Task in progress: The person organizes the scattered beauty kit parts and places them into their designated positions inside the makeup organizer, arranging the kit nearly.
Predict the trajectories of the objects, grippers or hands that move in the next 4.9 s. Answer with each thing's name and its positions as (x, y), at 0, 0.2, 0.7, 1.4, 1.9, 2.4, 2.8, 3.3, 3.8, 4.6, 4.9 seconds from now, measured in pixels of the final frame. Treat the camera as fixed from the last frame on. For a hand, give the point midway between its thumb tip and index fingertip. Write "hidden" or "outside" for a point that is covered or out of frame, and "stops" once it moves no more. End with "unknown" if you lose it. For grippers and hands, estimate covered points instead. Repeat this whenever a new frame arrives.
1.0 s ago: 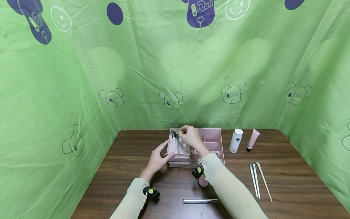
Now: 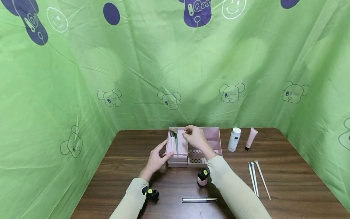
right hand: (183, 132) (185, 133) (191, 134) (199, 139) (209, 141) (220, 144) (228, 147) (238, 151) (247, 154) (259, 160) (259, 162)

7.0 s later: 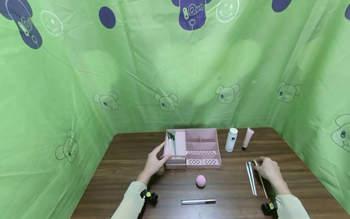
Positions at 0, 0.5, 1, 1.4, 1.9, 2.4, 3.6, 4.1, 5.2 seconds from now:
cream-handled angled makeup brush: (261, 179) (257, 175) (251, 171) (241, 166) (226, 158) (214, 153) (201, 146) (195, 145) (186, 144)
right hand: (258, 165) (254, 161) (248, 158) (238, 153) (223, 145) (210, 140) (197, 134) (192, 132) (183, 130)

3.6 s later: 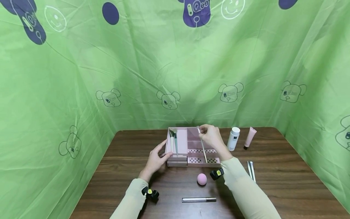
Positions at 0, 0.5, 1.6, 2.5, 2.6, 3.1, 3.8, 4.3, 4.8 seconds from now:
cream-handled angled makeup brush: (203, 145) (197, 143) (188, 142) (186, 142) (185, 143) (182, 144) stops
right hand: (199, 132) (194, 131) (185, 129) (185, 130) (185, 131) (186, 132) (191, 131) (203, 133) (212, 138)

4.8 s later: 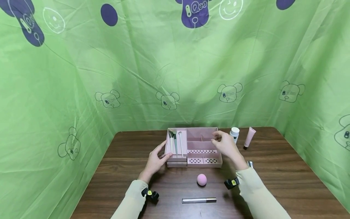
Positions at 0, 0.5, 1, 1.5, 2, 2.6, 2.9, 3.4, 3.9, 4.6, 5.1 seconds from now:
white makeup brush with pale blue tip: (252, 165) (252, 165) (252, 165) (252, 165) (252, 165) (252, 165) (252, 165) (252, 165) (252, 165) (252, 165) (257, 179)
right hand: (212, 138) (222, 142) (228, 143) (237, 146) (243, 151) (246, 154) (248, 156) (250, 158) (252, 161) (253, 164) (253, 166)

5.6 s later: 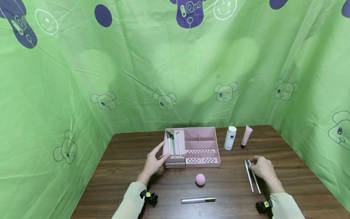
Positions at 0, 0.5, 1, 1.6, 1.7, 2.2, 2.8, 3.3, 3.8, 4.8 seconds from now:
white makeup brush with pale blue tip: (254, 176) (255, 175) (250, 170) (239, 163) (238, 162) (230, 156) (219, 150) (210, 146) (202, 144) (189, 141)
right hand: (251, 165) (251, 163) (246, 158) (236, 151) (235, 150) (226, 144) (217, 139) (206, 135) (198, 132) (186, 130)

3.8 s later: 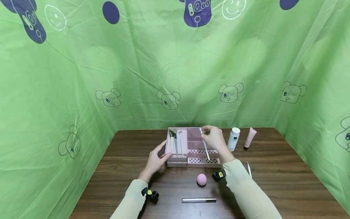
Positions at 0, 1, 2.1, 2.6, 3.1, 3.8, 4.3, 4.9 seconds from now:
white makeup brush with pale blue tip: (205, 144) (192, 140) (181, 141) (180, 142) (179, 143) stops
right hand: (202, 132) (189, 129) (179, 130) (178, 131) (179, 131) (182, 132) (189, 133) (200, 136)

